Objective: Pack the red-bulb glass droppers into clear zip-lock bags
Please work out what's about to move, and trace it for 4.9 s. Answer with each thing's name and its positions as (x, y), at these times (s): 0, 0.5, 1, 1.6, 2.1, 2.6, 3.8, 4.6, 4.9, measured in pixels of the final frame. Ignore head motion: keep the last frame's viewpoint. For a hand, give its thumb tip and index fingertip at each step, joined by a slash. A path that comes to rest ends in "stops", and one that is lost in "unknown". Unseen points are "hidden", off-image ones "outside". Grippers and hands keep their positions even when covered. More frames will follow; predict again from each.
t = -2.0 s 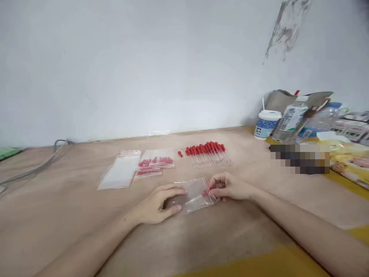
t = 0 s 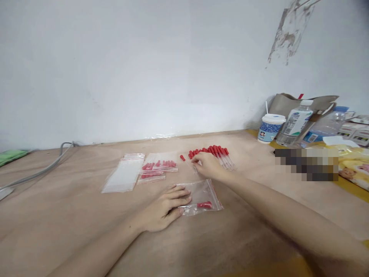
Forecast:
red-bulb glass dropper: (185, 162) (188, 152) (227, 175) (223, 180) (212, 191) (202, 195) (203, 199) stops
red-bulb glass dropper: hidden hidden hidden hidden hidden hidden (203, 153) (219, 180) (214, 190)
left hand: (183, 210)/(195, 200) (183, 211)/(193, 202) (183, 211)/(195, 198) (183, 210)/(194, 194) (185, 214)/(193, 192) unknown
right hand: (196, 163)/(193, 164) (189, 158)/(186, 144) (227, 169)/(233, 162) (226, 172)/(231, 170) (222, 192)/(218, 188) (212, 190)/(214, 194) (201, 153)/(204, 157) (225, 172)/(224, 170) (223, 189)/(218, 186)

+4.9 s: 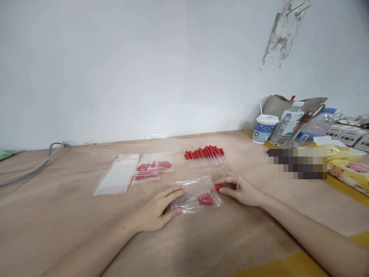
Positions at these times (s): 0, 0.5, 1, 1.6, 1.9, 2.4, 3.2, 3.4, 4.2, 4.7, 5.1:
red-bulb glass dropper: (209, 190) (197, 195) stops
red-bulb glass dropper: hidden hidden (204, 155) (203, 151) (225, 158) (226, 172) (215, 181) (209, 185) (198, 191) stops
right hand: (219, 190)/(214, 187) (213, 187)/(212, 190) (202, 154)/(204, 157) (202, 149)/(204, 153) (224, 153)/(228, 150) (226, 166)/(232, 159) (223, 174)/(221, 171) (221, 186)/(215, 182) (211, 186)/(211, 189) (219, 164)/(219, 164) (211, 153)/(212, 155)

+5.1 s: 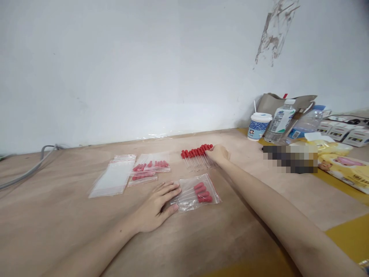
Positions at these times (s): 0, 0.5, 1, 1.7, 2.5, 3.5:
red-bulb glass dropper: (212, 155) (226, 164) (220, 174) (207, 182) (202, 181) (193, 186)
right hand: (208, 151)/(209, 154) (223, 158)/(229, 153) (219, 170)/(226, 165) (216, 182)/(214, 180) (208, 178)/(213, 179) (209, 174)/(207, 176)

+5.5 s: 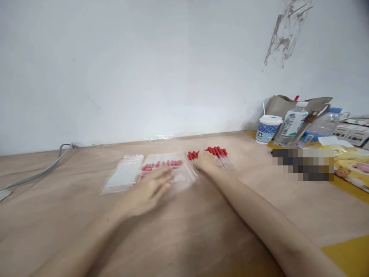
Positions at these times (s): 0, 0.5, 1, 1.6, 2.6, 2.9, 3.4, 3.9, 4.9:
clear zip-lock bag: (179, 179) (195, 198) (197, 197) (197, 194) (195, 196) (193, 195) (195, 191) (198, 190) (200, 191)
red-bulb glass dropper: (198, 162) (221, 168) (225, 175) (210, 190) (205, 194) (203, 195) (203, 198) (208, 198) (202, 199)
left hand: (167, 185)/(173, 175) (183, 202)/(191, 190) (182, 209)/(192, 196) (184, 210)/(191, 188) (185, 209)/(192, 191) (185, 210)/(192, 192) (186, 209)/(189, 191) (186, 209)/(188, 194) (185, 207)/(189, 194)
right hand: (193, 159)/(196, 158) (217, 162)/(221, 151) (220, 172)/(229, 159) (221, 195)/(219, 190) (214, 195)/(211, 195) (208, 191)/(207, 197) (210, 191)/(214, 192) (215, 189)/(218, 188) (219, 190)/(221, 173)

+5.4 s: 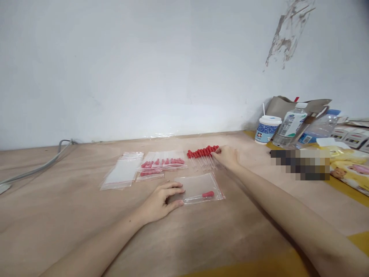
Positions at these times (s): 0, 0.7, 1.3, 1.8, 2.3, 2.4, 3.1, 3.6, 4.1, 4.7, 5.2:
red-bulb glass dropper: (220, 155) (221, 154) (213, 181) (206, 189) (199, 193) stops
red-bulb glass dropper: hidden hidden hidden hidden hidden hidden (219, 151) (216, 174) (205, 188) (198, 189) (199, 189)
right hand: (215, 153)/(216, 156) (218, 155)/(223, 156) (221, 173)/(222, 171) (217, 187)/(214, 188) (220, 174)/(219, 175) (223, 166)/(223, 167) (218, 150)/(218, 152) (220, 168)/(222, 161) (216, 185)/(213, 185) (214, 183)/(211, 186) (221, 156)/(224, 157)

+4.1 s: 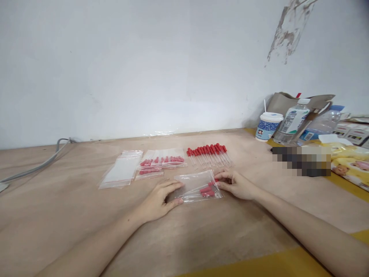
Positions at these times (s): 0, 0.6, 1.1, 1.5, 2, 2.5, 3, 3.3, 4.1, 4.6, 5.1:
red-bulb glass dropper: hidden hidden (223, 154) (221, 149) (228, 164) (209, 178) (198, 181) stops
red-bulb glass dropper: hidden hidden hidden hidden hidden hidden hidden hidden (220, 152) (227, 166) (221, 170)
right hand: (216, 183)/(213, 183) (214, 181)/(211, 184) (221, 154)/(224, 154) (220, 151)/(223, 153) (222, 164)/(232, 154) (216, 177)/(213, 175) (212, 177)/(211, 182) (209, 180)/(211, 185) (213, 150)/(216, 145) (227, 162)/(233, 155) (222, 164)/(229, 162)

